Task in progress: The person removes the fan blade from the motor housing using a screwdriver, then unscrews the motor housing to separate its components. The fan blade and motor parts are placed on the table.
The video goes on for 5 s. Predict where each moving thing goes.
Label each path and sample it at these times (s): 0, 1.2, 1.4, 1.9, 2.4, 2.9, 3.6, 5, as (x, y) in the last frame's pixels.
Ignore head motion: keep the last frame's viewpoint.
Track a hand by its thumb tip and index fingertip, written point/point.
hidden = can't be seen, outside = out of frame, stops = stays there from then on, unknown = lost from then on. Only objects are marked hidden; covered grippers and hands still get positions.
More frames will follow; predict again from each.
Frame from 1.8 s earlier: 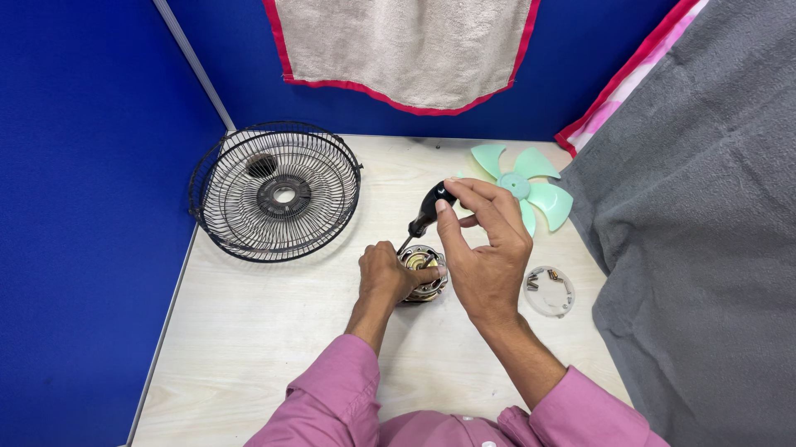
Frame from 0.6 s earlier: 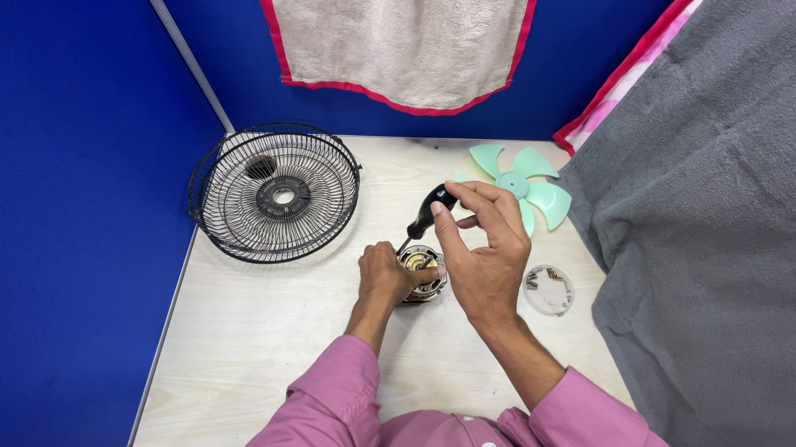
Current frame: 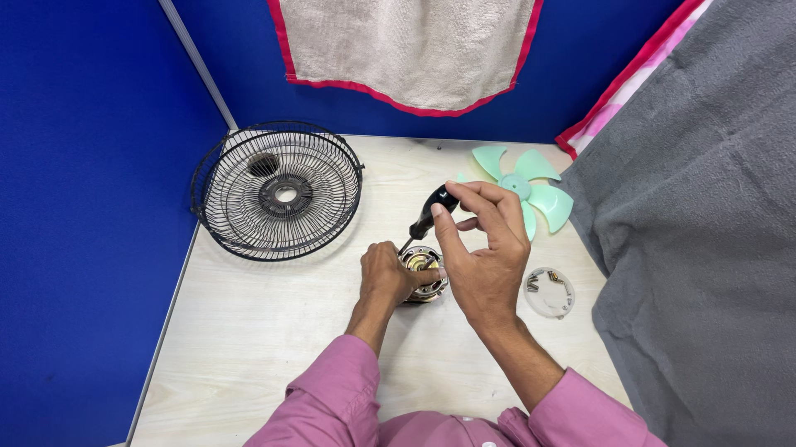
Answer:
right hand: (438, 213)/(448, 188) (443, 211)/(455, 185) (443, 208)/(449, 183) (445, 208)/(449, 177) (452, 202)/(455, 176) (434, 202)/(434, 171) (442, 198)/(444, 168) (440, 206)/(444, 176)

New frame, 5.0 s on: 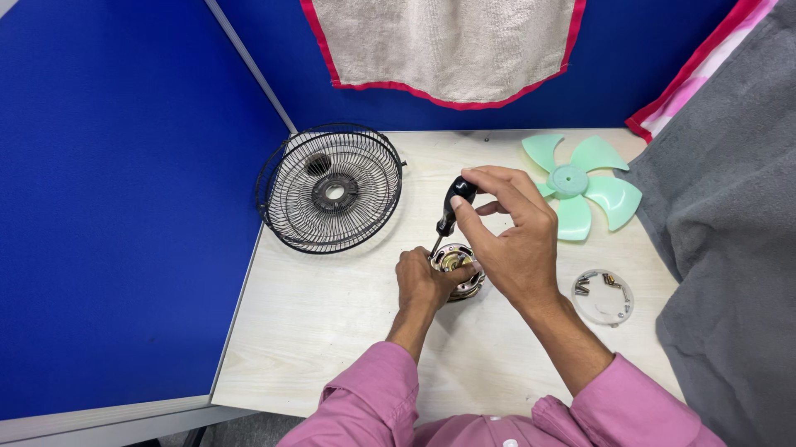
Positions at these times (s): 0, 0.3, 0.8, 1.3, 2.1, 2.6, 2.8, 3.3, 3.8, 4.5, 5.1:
right hand: (460, 204)/(463, 174) (469, 195)/(470, 169) (466, 197)/(467, 171) (459, 211)/(468, 180) (478, 202)/(484, 168) (462, 204)/(476, 168) (471, 199)/(476, 162) (456, 206)/(461, 169) (458, 204)/(470, 167) (460, 209)/(474, 165) (471, 199)/(480, 168)

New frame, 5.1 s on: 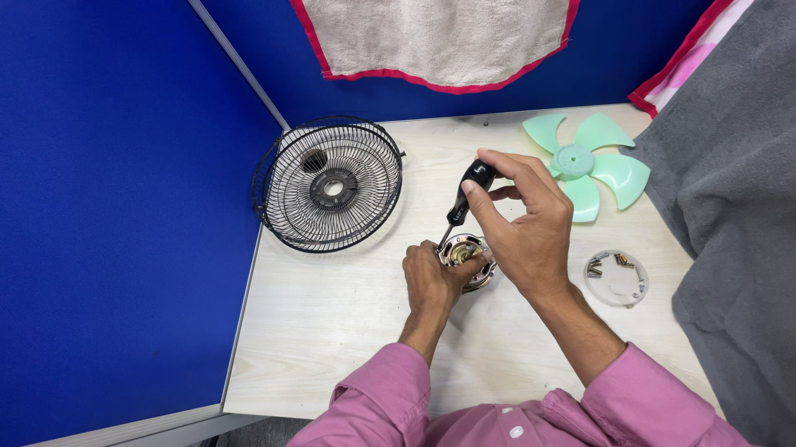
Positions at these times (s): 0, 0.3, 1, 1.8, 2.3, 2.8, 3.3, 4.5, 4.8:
black-handled screwdriver: (461, 204) (459, 204) (463, 201) (496, 184) (491, 188) (491, 193) (508, 184) (481, 196) (478, 201)
left hand: (489, 261)/(447, 266) (490, 262)/(443, 262) (489, 258)/(448, 263) (490, 257)/(451, 269) (493, 254)/(448, 267) (487, 258)/(444, 265) (469, 267)/(437, 257) (442, 241)/(440, 256) (436, 240)/(439, 257)
right hand: (470, 185)/(479, 152) (463, 191)/(473, 155) (475, 186)/(486, 145) (512, 165)/(531, 125) (505, 170)/(523, 132) (504, 175)/(518, 141) (526, 168)/(547, 132) (494, 168)/(508, 124) (487, 175)/(508, 124)

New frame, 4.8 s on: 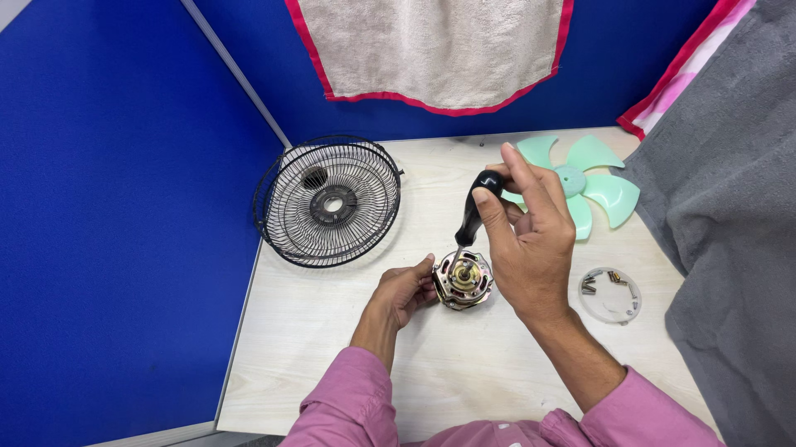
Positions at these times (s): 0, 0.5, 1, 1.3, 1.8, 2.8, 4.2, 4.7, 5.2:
black-handled screwdriver: (471, 221) (436, 267) (476, 376) (465, 367) (424, 298) (498, 207) (486, 216) (485, 217) (516, 210)
metal fan motor: (463, 279) (462, 277) (488, 279) stops
left hand: (432, 259)/(436, 275) (440, 264)/(438, 276) (429, 258)/(452, 257) (421, 263)/(426, 269) (362, 245)/(370, 247) (452, 250)/(461, 266) (455, 264)/(462, 269) (455, 264)/(461, 268) (455, 274)/(460, 279)
right hand: (480, 196)/(498, 148) (468, 207)/(473, 180) (428, 251)/(424, 241) (428, 264)/(426, 249) (416, 314)/(419, 293) (495, 197)/(529, 153) (480, 204)/(505, 154) (479, 206)/(506, 155) (516, 196)/(554, 153)

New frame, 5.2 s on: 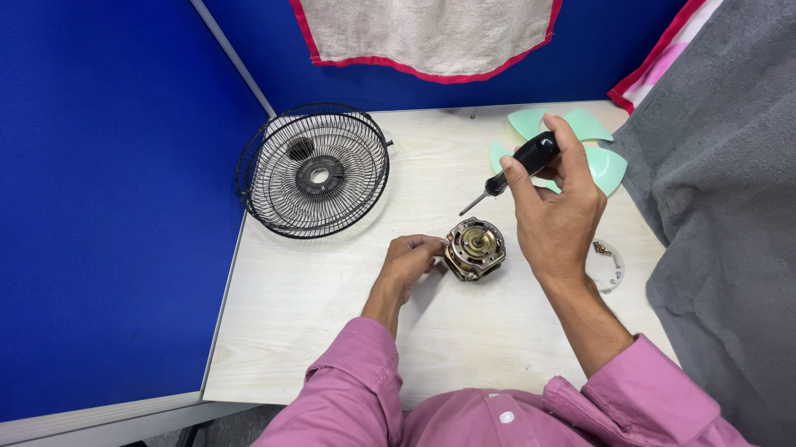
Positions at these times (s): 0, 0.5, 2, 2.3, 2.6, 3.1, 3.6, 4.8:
black-handled screwdriver: (506, 176) (508, 176) (545, 163) (546, 166) (540, 167) (536, 169) (534, 170) (512, 172)
metal fan motor: (474, 248) (475, 252) (455, 226) (456, 227) (456, 228) stops
left hand: (443, 245)/(447, 251) (445, 253)/(445, 258) (440, 214)/(434, 226) (440, 217)/(432, 233) (444, 219)/(440, 218) (449, 225)/(438, 236) (444, 217)/(449, 212) (450, 231)/(436, 212)
right hand: (506, 162)/(546, 116) (512, 159)/(554, 117) (550, 147)/(602, 105) (553, 148)/(606, 106) (546, 149)/(596, 109) (542, 151)/(590, 110) (541, 150)/(591, 109) (517, 156)/(563, 113)

